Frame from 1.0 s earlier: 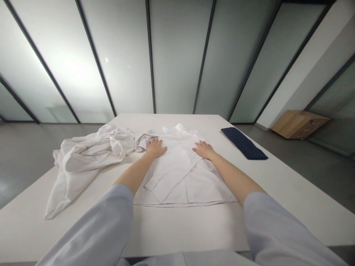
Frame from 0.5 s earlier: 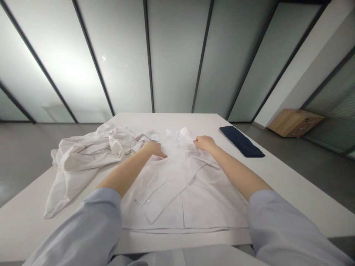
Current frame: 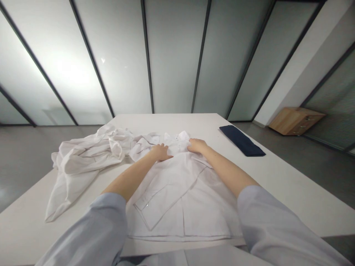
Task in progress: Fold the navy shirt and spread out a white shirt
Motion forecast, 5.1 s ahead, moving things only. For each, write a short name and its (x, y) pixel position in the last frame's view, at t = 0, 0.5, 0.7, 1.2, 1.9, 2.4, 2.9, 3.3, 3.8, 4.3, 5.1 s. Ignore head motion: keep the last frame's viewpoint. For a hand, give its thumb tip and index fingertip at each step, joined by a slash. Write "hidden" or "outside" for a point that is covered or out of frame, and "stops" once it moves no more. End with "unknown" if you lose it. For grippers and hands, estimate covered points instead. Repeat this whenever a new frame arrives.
white collared shirt: (179, 182) (180, 183) (179, 172) (179, 166) (181, 182) (180, 184) (179, 184) (179, 185) (179, 183) (180, 181) (179, 166)
left hand: (173, 156)/(167, 150) (164, 143)/(163, 143) (168, 135)/(165, 128) (177, 155)/(170, 149) (174, 151)/(170, 146) (169, 144)/(169, 139) (165, 142)/(167, 140) (169, 147)/(165, 143) (166, 133)/(166, 133) (176, 152)/(170, 148) (173, 150)/(169, 145)
right hand: (187, 147)/(189, 143) (191, 141)/(191, 140) (187, 132)/(191, 124) (183, 157)/(184, 150) (186, 147)/(188, 145) (185, 140)/(182, 137) (186, 140)/(185, 137) (188, 145)/(188, 143) (190, 134)/(189, 134) (180, 147)/(183, 146) (182, 143)/(185, 138)

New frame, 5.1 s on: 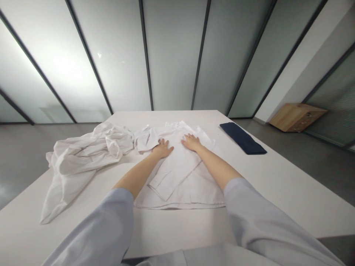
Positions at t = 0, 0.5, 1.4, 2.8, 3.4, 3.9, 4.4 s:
left hand: (172, 148)/(168, 143) (168, 147)/(165, 147) (163, 171)/(164, 166) (163, 150)/(160, 144) (163, 152)/(160, 145) (150, 142)/(151, 142) (141, 141)/(137, 137)
right hand: (182, 141)/(184, 136) (199, 141)/(201, 137) (202, 139)/(201, 138) (190, 143)/(192, 140) (191, 146)/(192, 141) (195, 145)/(194, 143) (195, 145)/(194, 143)

